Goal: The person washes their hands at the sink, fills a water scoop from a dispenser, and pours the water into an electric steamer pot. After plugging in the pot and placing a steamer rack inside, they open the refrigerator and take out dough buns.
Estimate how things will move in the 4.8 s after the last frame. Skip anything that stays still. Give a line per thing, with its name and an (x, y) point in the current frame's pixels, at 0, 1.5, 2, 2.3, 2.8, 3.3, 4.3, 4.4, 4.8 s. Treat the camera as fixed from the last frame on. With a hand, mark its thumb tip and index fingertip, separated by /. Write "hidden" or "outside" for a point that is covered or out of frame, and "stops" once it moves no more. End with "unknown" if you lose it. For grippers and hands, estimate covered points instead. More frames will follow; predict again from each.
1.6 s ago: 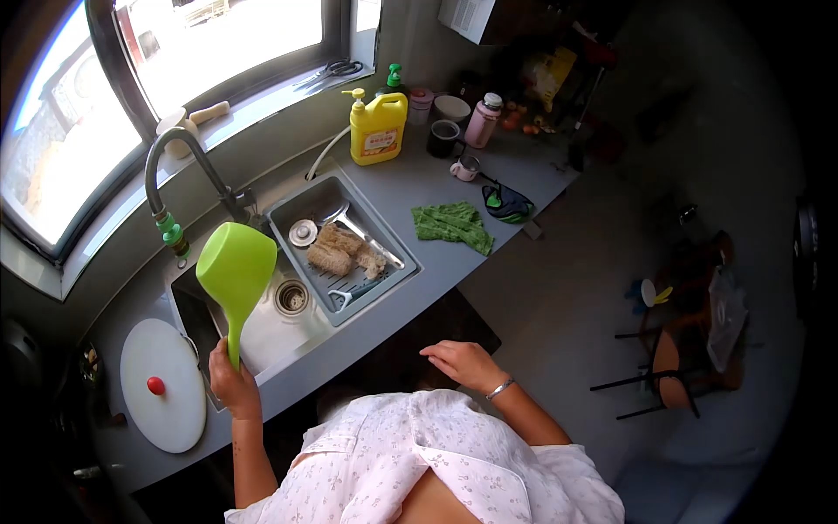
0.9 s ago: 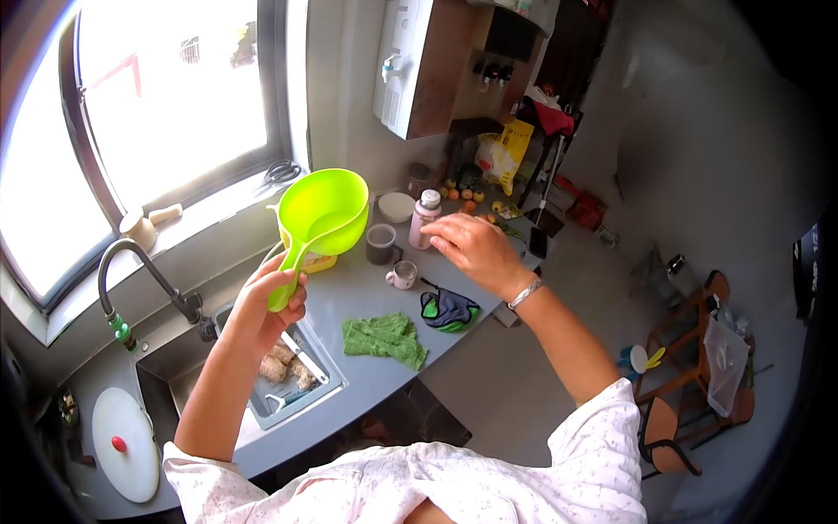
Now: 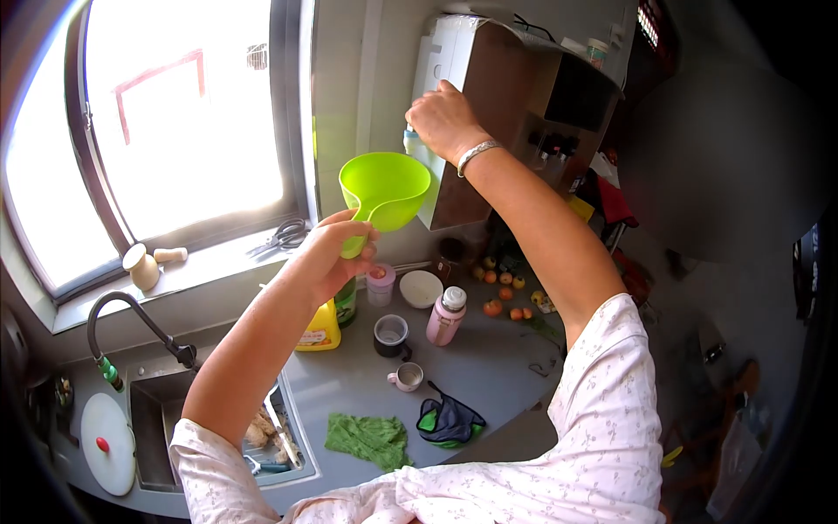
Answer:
left hand: (367, 224)/(376, 214) (380, 220)/(385, 214) (382, 221)/(386, 214) (383, 222)/(390, 214) (384, 221)/(390, 212) (383, 220)/(389, 212) (384, 218)/(384, 213) (385, 218)/(384, 214) (388, 217)/(392, 208)
right hand: (426, 117)/(426, 126) (458, 368)/(451, 360) (460, 386)/(452, 378) unknown

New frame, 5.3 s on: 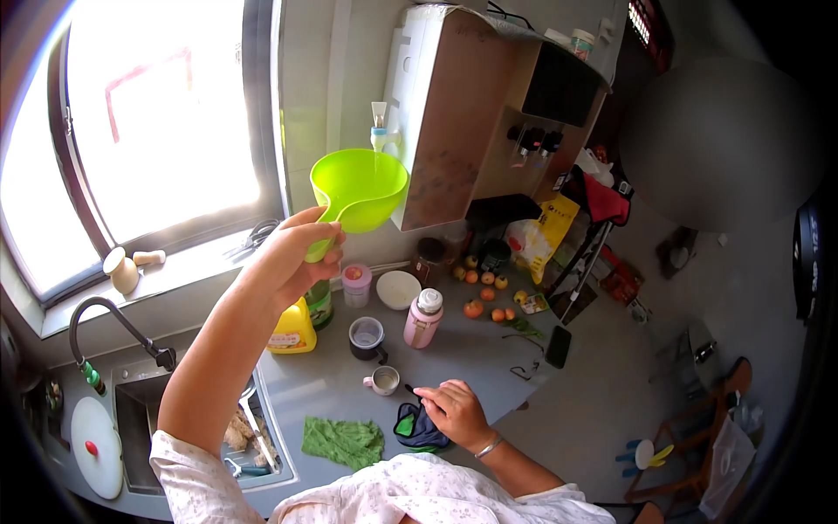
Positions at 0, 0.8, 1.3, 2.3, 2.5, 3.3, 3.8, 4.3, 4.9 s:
left hand: (338, 226)/(345, 207) (336, 228)/(344, 211) (338, 227)/(345, 212) (335, 228)/(344, 213) (327, 215)/(342, 217) (337, 210)/(355, 222) (353, 216)/(360, 226) (347, 214)/(355, 222) (344, 216)/(352, 224)
right hand: (427, 401)/(420, 393) (426, 395)/(420, 384) (400, 258)/(393, 247) (394, 194)/(384, 203) (394, 194)/(384, 202) (400, 192)/(385, 202) (403, 196)/(388, 207) (446, 316)/(436, 305) (487, 351)/(482, 341)

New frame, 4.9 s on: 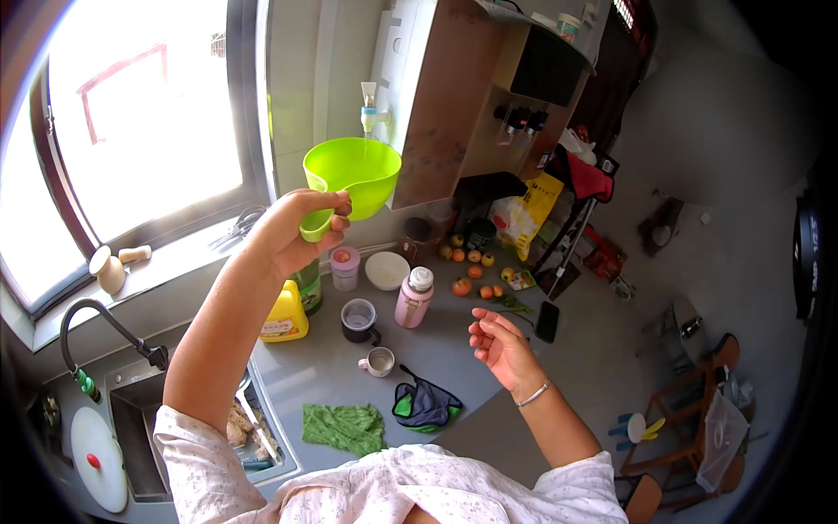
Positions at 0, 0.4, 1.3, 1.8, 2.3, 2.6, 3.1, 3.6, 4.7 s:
right hand: (485, 324)/(479, 314) (483, 324)/(476, 316) (486, 321)/(479, 313) (484, 317)/(477, 308) (484, 292)/(478, 282) (473, 227)/(466, 216) (394, 94)/(380, 83) (384, 80)/(370, 73) (371, 87)/(367, 88)

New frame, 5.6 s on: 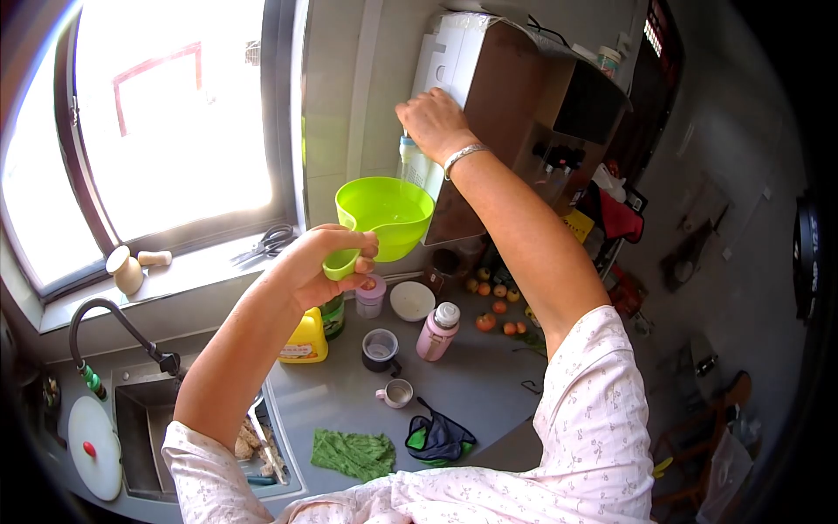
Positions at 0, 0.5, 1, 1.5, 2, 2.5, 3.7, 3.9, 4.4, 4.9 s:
green plastic water scoop: (382, 219) (388, 220) (369, 283) (276, 496) hidden hidden hidden hidden hidden hidden
left hand: (371, 235)/(379, 244) (376, 239)/(384, 247) (362, 338)/(369, 327) outside unknown
right hand: (414, 119)/(411, 123) (417, 117)/(416, 120) (407, 228)/(408, 195) (341, 479)/(309, 432) unknown

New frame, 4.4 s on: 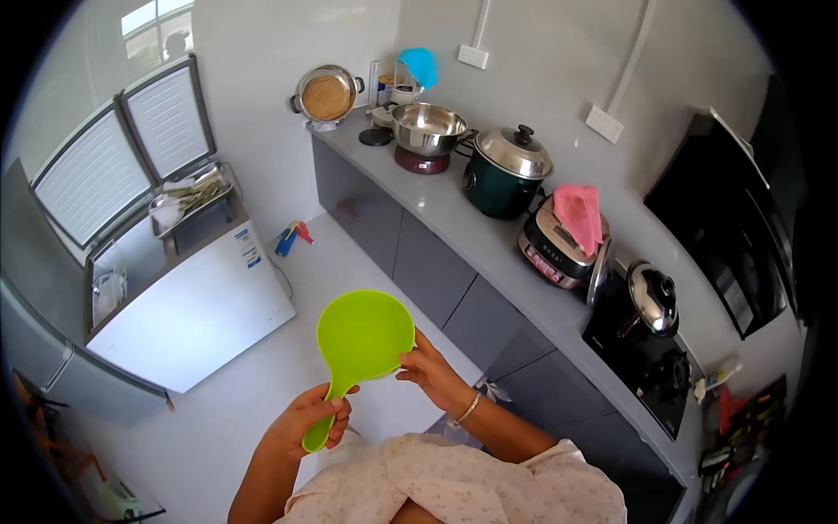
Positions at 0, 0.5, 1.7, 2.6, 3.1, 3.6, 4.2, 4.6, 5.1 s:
green plastic water scoop: (363, 345) (399, 198) (414, 104) (412, 104) (414, 97) (413, 96) (426, 104) (442, 157) (477, 215)
left hand: (339, 403)/(354, 392) (367, 189)/(379, 198) (402, 98)/(401, 102) (393, 99)/(395, 102) (394, 95)/(397, 97) (392, 93)/(395, 95) (398, 88)/(405, 97) (410, 127)/(416, 140) (451, 196)/(456, 205)
right hand: (403, 356)/(403, 325) (422, 193)/(428, 193) (457, 171)/(456, 172) (439, 164)/(439, 165) unknown

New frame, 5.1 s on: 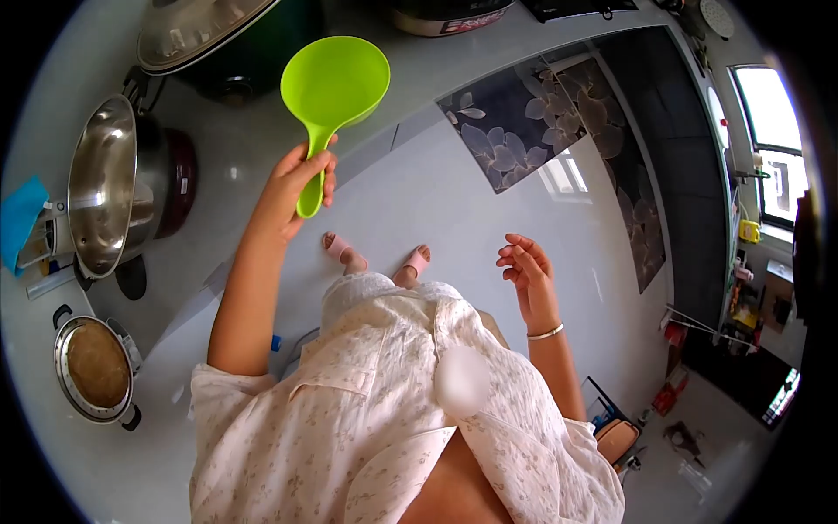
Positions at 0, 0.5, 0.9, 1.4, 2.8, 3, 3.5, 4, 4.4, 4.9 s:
domed steel lid with black knob: (199, 26) (199, 26) (199, 26) (199, 26) (79, 199) (92, 203) (101, 197) (103, 188) stops
left hand: (327, 153)/(338, 142) (350, 122)/(358, 121) (293, 203)/(291, 194) (257, 235)/(246, 227) (244, 224)/(245, 223) (246, 224)/(246, 222) (246, 227)/(245, 224) (245, 229)/(244, 223) (249, 232)/(241, 225) (155, 280)/(157, 265)
right hand: (517, 249)/(508, 240) (519, 246)/(510, 238) (469, 204)/(459, 195) (242, 24)/(250, 10) (33, 208)/(17, 214) (46, 217)/(30, 225) (53, 213)/(37, 217) (65, 224)/(39, 213) (192, 268)/(157, 248) (308, 250)/(289, 219)

